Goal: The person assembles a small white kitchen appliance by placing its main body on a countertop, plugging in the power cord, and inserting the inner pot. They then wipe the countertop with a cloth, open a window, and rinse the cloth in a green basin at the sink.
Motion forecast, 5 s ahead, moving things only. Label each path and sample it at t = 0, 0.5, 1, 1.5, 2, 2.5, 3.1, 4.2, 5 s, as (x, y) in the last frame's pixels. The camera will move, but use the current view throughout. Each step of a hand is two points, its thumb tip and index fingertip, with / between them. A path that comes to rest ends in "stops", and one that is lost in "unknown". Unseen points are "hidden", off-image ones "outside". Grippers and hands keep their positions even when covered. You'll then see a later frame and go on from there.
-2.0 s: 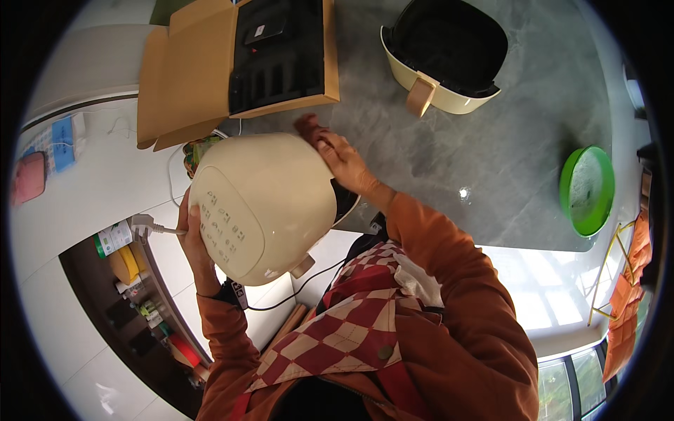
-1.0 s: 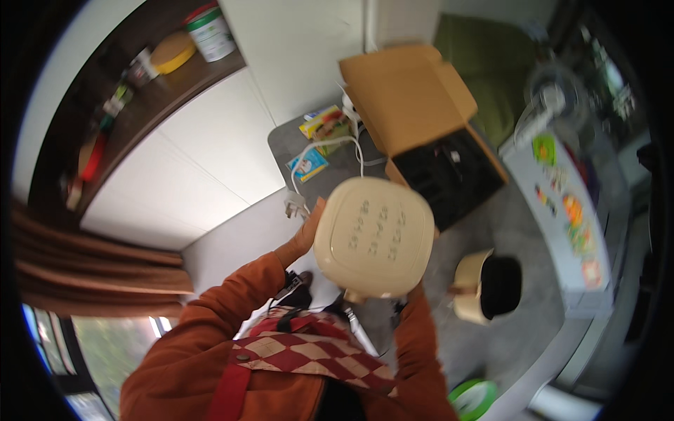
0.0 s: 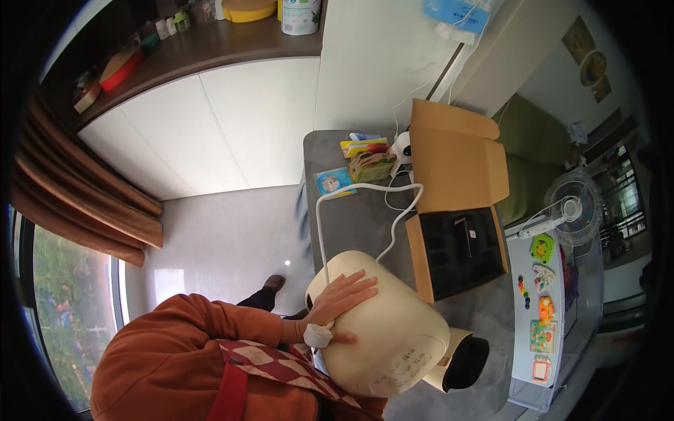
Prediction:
cream air fryer body: (377, 324) (333, 293) (136, 119) (115, 49) (157, 16) (188, 17) (187, 25) (163, 13) (161, 13)
reddish-brown cloth: hidden hidden hidden hidden hidden hidden (219, 47) (165, 15) (162, 11)
left hand: (359, 343)/(374, 289) (328, 354)/(344, 281) (122, 181)/(141, 103) (100, 82)/(119, 45) (140, 28)/(136, 22) (139, 18)/(154, 12) (154, 11)/(167, 10) (158, 4)/outside (157, 4)/outside

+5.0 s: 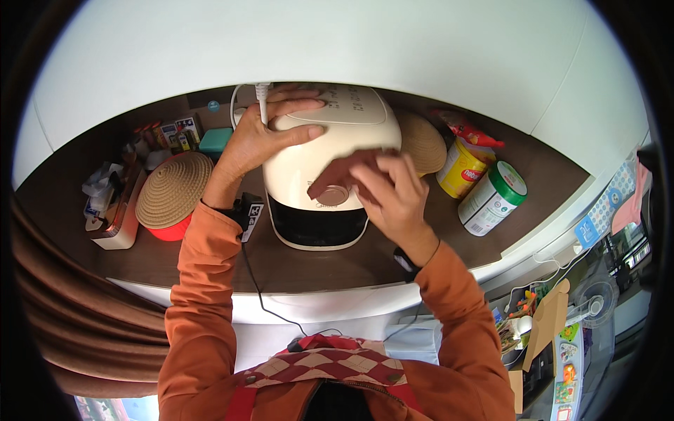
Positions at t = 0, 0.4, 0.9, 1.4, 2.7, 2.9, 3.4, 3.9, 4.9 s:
cream air fryer body: (329, 166) (322, 166) (327, 165) (327, 167) (319, 168) (318, 169) (312, 170) (313, 173) (329, 164)
reddish-brown cloth: (345, 173) (343, 133) (337, 174) (296, 204) (347, 167) (312, 179) (331, 183) (350, 177) (340, 182)
right hand: (359, 184)/(355, 167) (341, 171)/(339, 157) (360, 180)/(362, 168) (308, 206)/(312, 195) (353, 166)/(347, 155) (327, 181)/(311, 174) (338, 171)/(324, 161) (364, 166)/(359, 148) (302, 207)/(304, 196)

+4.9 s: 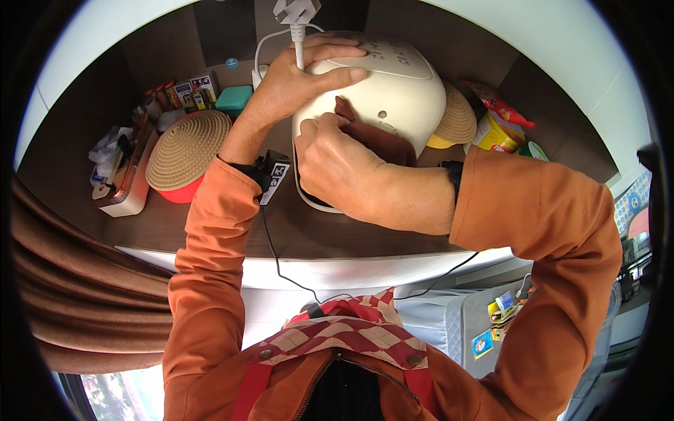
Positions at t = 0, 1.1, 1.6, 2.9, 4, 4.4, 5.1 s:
cream air fryer body: (366, 118) (382, 115) (389, 129) (347, 100) (353, 115) stops
reddish-brown cloth: (377, 139) (373, 147) (443, 137) (387, 173) hidden hidden hidden
left hand: (353, 76)/(360, 54) (354, 76)/(355, 56) (345, 74)/(349, 54) (262, 90)/(263, 83) (229, 156)/(250, 155) (336, 289)/(355, 295) (288, 321)/(297, 315)
right hand: (332, 164)/(335, 152) (332, 179)/(330, 164) (436, 124)/(445, 104) (386, 137)/(388, 125) (469, 346)/(467, 345) outside outside

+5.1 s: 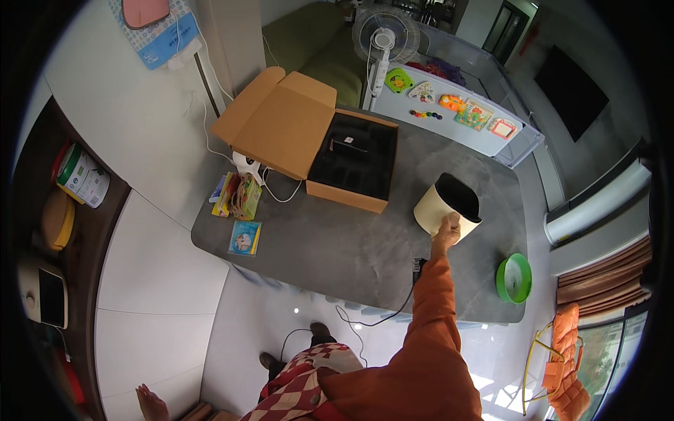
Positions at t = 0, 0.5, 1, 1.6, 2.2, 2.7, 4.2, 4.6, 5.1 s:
air fryer basket with handle: (448, 208) (364, 216) (152, 345) (102, 345) (79, 268) (72, 300) (66, 357) stops
reddish-brown cloth: hidden hidden (75, 260) (75, 260) (75, 260) (75, 260) (73, 281) (59, 308) (63, 309)
left hand: (137, 391)/(137, 383) (158, 335)/(163, 330) (144, 350)/(132, 348) (94, 382)/(95, 373) (93, 341)/(75, 336) (72, 353)/(69, 342) (83, 342)/(74, 336) (83, 311)/(65, 308) (82, 310)/(69, 309)
right hand: (443, 216)/(445, 218) (404, 274)/(410, 270) (184, 362)/(177, 356) (102, 332)/(101, 324) (78, 252)/(77, 235) (73, 303)/(74, 284) (81, 277)/(77, 271) (54, 296)/(51, 293) (62, 301)/(62, 304)

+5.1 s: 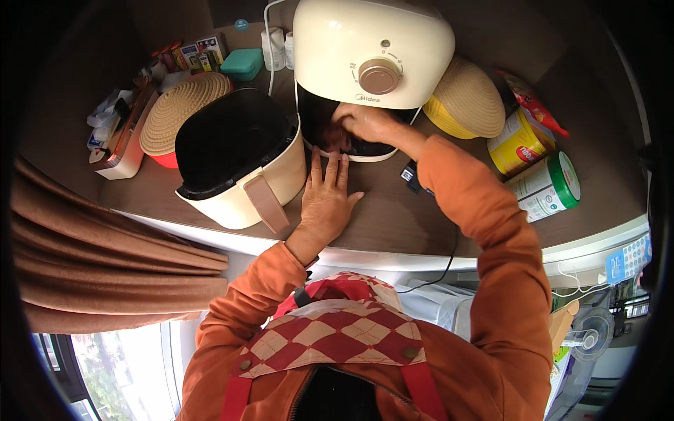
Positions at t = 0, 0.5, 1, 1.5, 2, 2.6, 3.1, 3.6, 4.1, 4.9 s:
reddish-brown cloth: (335, 137) (358, 116) (388, 198) (351, 136) (432, 163) (407, 238) (363, 179) (327, 136) (426, 158) (348, 111)
left hand: (360, 194)/(345, 157) (358, 193)/(346, 157) (358, 193)/(346, 157) (357, 193)/(346, 158) (350, 192)/(346, 156) (343, 188)/(345, 155) stops
right hand: (343, 124)/(334, 123) (365, 99)/(355, 104) (403, 185)/(397, 175) (363, 128)/(359, 117) (436, 161)/(436, 151) (419, 241)/(412, 231) (339, 78)/(345, 73) (339, 136)/(331, 134) (441, 155)/(436, 150) (361, 117)/(351, 107)

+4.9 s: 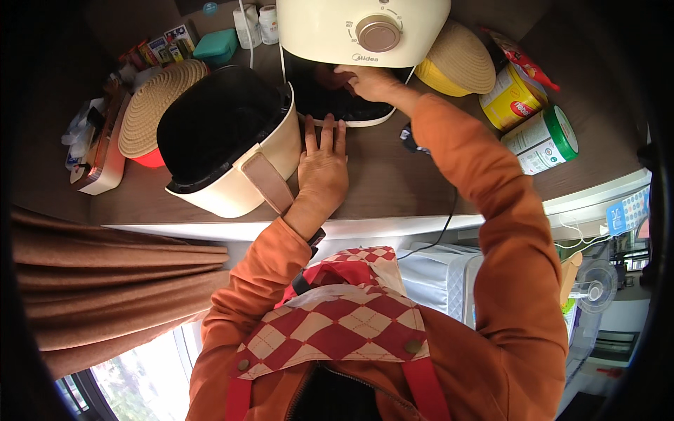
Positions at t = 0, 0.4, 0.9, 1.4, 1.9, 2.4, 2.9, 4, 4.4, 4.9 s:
air fryer basket with handle: (230, 141) (230, 141) (230, 141) (230, 141) (230, 141) (231, 142) (227, 173) (355, 127) (351, 107) (339, 100)
reddish-brown cloth: (335, 79) (432, 150) (377, 248) (397, 253) (457, 150) stops
left hand: (344, 157)/(341, 123) (343, 156)/(340, 122) (337, 271)/(349, 259) (214, 204)/(173, 159) (205, 196)/(187, 168) (212, 207)/(189, 177) (243, 261)/(219, 233) (266, 222)/(263, 194) (272, 213)/(271, 173) (308, 131)/(267, 85)
right hand: (350, 83)/(337, 74) (451, 142)/(436, 131) (406, 232)/(390, 227) (413, 233)/(402, 228) (373, 181)/(379, 163) (256, 220)/(263, 188) (271, 245)/(280, 232) (371, 183)/(380, 187) (360, 138)/(363, 140) (332, 116)/(342, 113)

